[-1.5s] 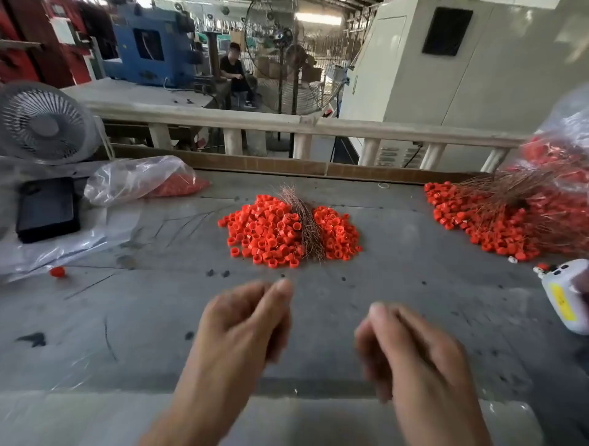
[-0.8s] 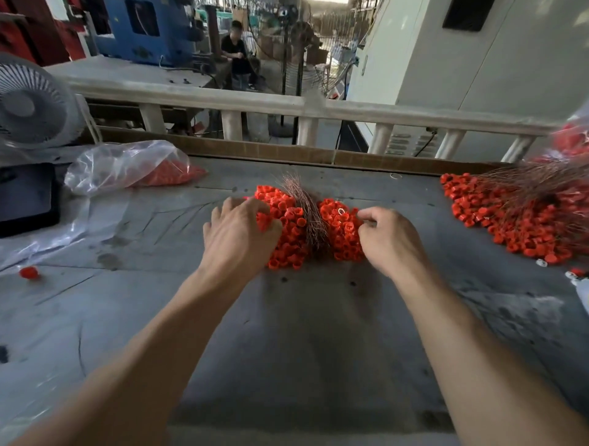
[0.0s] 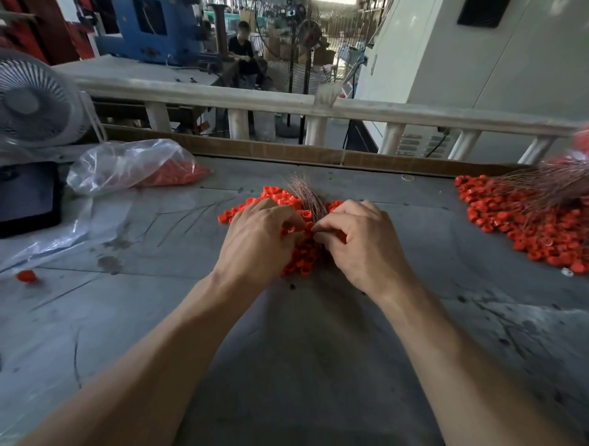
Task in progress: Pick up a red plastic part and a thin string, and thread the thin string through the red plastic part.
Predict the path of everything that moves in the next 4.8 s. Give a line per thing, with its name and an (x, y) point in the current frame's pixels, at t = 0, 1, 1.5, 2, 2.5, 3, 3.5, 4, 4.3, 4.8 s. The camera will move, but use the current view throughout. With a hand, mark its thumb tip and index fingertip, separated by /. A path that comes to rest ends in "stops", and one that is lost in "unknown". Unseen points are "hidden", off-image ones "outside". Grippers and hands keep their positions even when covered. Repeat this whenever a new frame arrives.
red plastic cap: hidden hidden hidden hidden hidden (281, 232) (314, 219) (317, 220) stops
thin copper-colored string: hidden (310, 223) (320, 208) (353, 203) (353, 207) (372, 199) (336, 219) (333, 220) stops
left hand: (302, 232)/(303, 221) (310, 227)/(314, 225) (314, 209)/(312, 210) (289, 223)/(291, 224) (299, 246)/(298, 238) (294, 229)/(297, 228) (309, 231)/(313, 212) (314, 231)/(319, 209) (321, 232)/(320, 214) (318, 227)/(319, 211)
right hand: (315, 234)/(314, 228) (313, 219)/(317, 222) (324, 210)/(323, 213) (359, 199)/(352, 207) (358, 206)/(351, 213) (376, 196)/(366, 194) (339, 214)/(336, 218) (336, 214)/(331, 224) (335, 212)/(329, 221) (332, 217)/(327, 225)

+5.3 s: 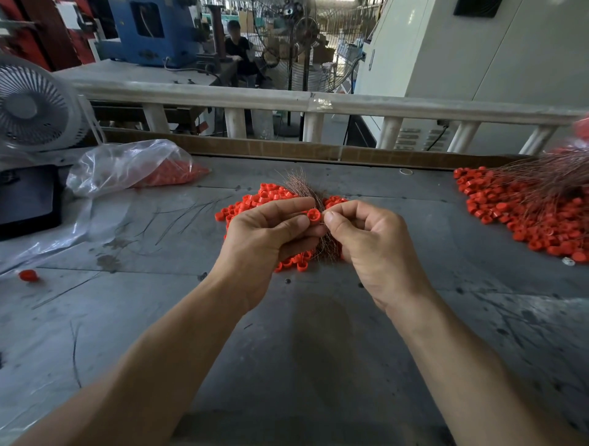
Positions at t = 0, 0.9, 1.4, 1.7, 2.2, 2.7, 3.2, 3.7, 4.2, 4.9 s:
thin copper-colored string: (325, 216) (324, 217) (317, 221) (318, 221) (319, 220) (319, 219) (317, 219) hidden hidden (332, 182)
small red plastic plug: hidden hidden hidden (370, 250) (326, 217) (325, 212) (317, 215) hidden hidden hidden
left hand: (305, 221)/(312, 205) (300, 215)/(305, 207) (300, 221)/(303, 212) (300, 221)/(303, 213) (307, 224)/(310, 213) (310, 221)/(310, 213) (313, 221)/(312, 213) (305, 220)/(310, 213) (305, 217)/(313, 215) (306, 216)/(312, 207)
right hand: (327, 214)/(325, 221) (338, 214)/(330, 217) (364, 244)/(370, 243) (369, 248)/(370, 251) (328, 219)/(327, 218) (327, 216)/(328, 215) (321, 221)/(320, 218) (306, 227)/(312, 215) (311, 217)/(318, 217) (321, 209)/(314, 193)

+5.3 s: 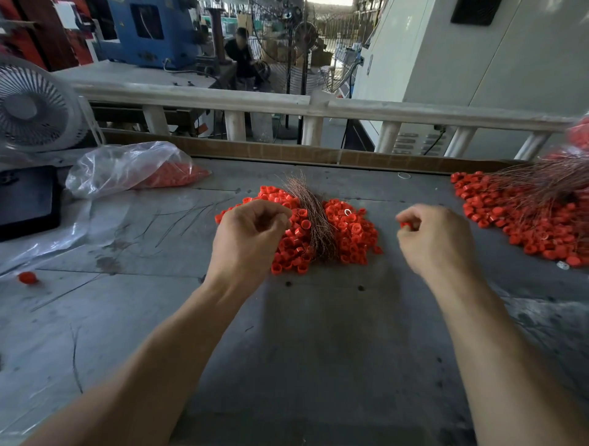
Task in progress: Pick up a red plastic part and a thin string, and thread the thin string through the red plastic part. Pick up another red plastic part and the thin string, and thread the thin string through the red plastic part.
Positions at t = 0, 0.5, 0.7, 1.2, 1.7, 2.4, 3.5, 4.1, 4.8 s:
red plastic cap: (405, 223) (410, 249) stops
thin copper-colored string: hidden hidden hidden hidden (318, 227) (316, 217) (364, 242) (330, 218) (320, 223)
left hand: (280, 218)/(291, 215) (276, 222)/(286, 219) (277, 224)/(285, 219) (324, 248)/(310, 243) (315, 223)/(315, 229) (311, 217)/(309, 218) (306, 269)/(308, 265) (298, 233)/(300, 216) (300, 229)/(311, 214)
right hand: (409, 229)/(398, 218) (416, 245)/(407, 232) (392, 225)/(385, 217) (330, 239)/(325, 232) (314, 242)/(312, 234) (315, 224)/(312, 229) (356, 210)/(356, 216) (335, 218)/(331, 226) (322, 222)/(322, 229)

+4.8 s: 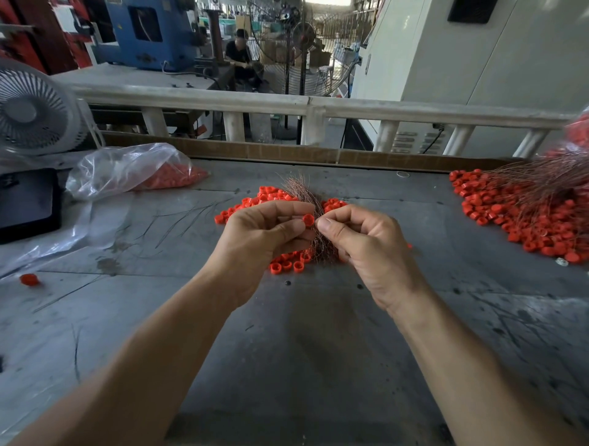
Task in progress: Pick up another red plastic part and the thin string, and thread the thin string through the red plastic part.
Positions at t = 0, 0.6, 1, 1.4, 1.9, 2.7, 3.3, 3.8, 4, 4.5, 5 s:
red plastic cap: (309, 220) (312, 219) (312, 220) (306, 212) (299, 211) (304, 216) (309, 216) stops
small red plastic plug: hidden hidden hidden hidden hidden (373, 239) (330, 212) (316, 217) (315, 217) hidden hidden
left hand: (299, 228)/(309, 212) (307, 229)/(315, 208) (303, 227)/(313, 209) (299, 221)/(306, 210) (294, 217)/(300, 209) (301, 219)/(305, 213) (302, 222)/(306, 215) (307, 225)/(309, 216) (307, 226)/(310, 216) (304, 219)/(309, 219) (303, 220)/(311, 222)
right hand: (320, 221)/(320, 227) (321, 219)/(320, 227) (324, 221)/(321, 227) (327, 224)/(312, 222) (367, 215)/(363, 223) (374, 239)/(379, 239) (332, 212)/(333, 214) (320, 222)/(318, 217) (320, 222)/(317, 219) (308, 229)/(310, 216) (309, 223)/(312, 219)

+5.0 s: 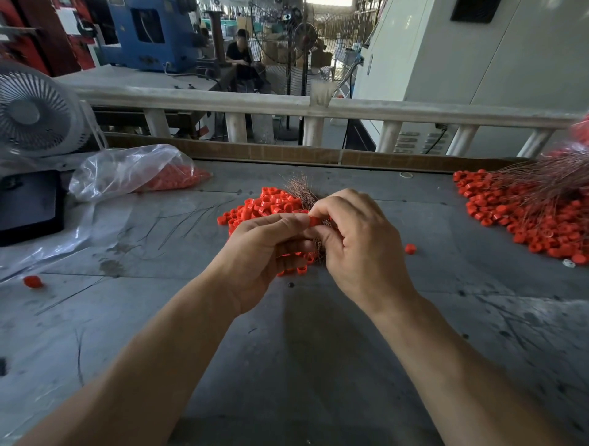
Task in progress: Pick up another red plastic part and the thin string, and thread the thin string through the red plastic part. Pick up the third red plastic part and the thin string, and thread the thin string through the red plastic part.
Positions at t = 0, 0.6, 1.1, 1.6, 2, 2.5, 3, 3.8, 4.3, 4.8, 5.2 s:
red plastic cap: (314, 220) (310, 216) (314, 216) (307, 225) (316, 233) (320, 233) (358, 238) (419, 247) stops
thin copper-colored string: hidden hidden hidden hidden hidden hidden hidden hidden hidden (314, 234) (361, 209)
left hand: (306, 222)/(315, 224) (302, 222)/(308, 217) (299, 212)/(308, 215) (297, 222)/(296, 217) (268, 203)/(280, 209) (274, 196)/(281, 202) (275, 213)/(282, 222) (288, 249)/(288, 248) (307, 255)/(302, 255) (302, 220)/(300, 233) (299, 264)/(295, 258)
right hand: (312, 224)/(315, 221) (315, 222)/(309, 205) (312, 221)/(313, 207) (308, 231)/(304, 222) (316, 238)/(309, 228) (320, 235)/(313, 227) (420, 245)/(415, 245) (330, 240)/(328, 235) (320, 249)/(314, 239) (316, 240)/(313, 235) (368, 192)/(359, 193)

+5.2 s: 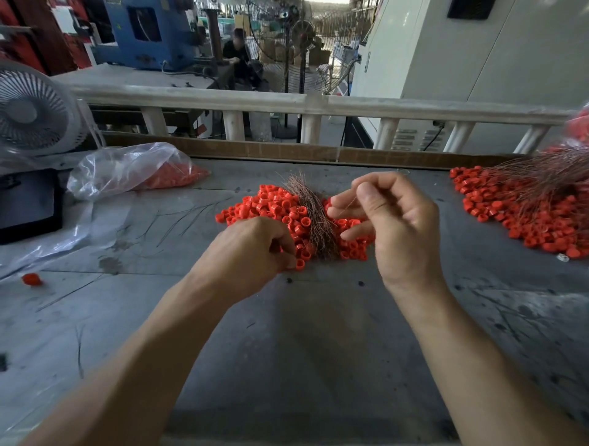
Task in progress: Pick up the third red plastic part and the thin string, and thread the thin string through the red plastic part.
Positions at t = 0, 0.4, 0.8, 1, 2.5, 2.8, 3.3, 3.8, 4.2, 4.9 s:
red plastic cap: hidden hidden hidden (301, 215) (313, 216) (316, 215) (310, 213) (306, 207) (302, 209) (306, 214)
thin copper-colored string: (357, 204) (384, 219) (336, 211) (326, 212) (322, 217) (324, 217) (321, 214) (319, 222) stops
left hand: (296, 260)/(292, 254) (306, 264)/(302, 255) (290, 231)/(294, 218) (300, 226)/(301, 209) (304, 222)/(312, 208) (306, 221)/(314, 208) (300, 221)/(311, 209) (298, 211)/(305, 205) (296, 211)/(300, 207) (300, 216)/(305, 213)
right hand: (364, 187)/(355, 189) (386, 187)/(377, 183) (337, 208)/(333, 207) (327, 210)/(325, 211) (324, 216)/(323, 222) (323, 216)/(323, 222) (324, 216)/(322, 223) (319, 229)/(309, 220) (382, 218)/(378, 225) (353, 220)/(354, 214)

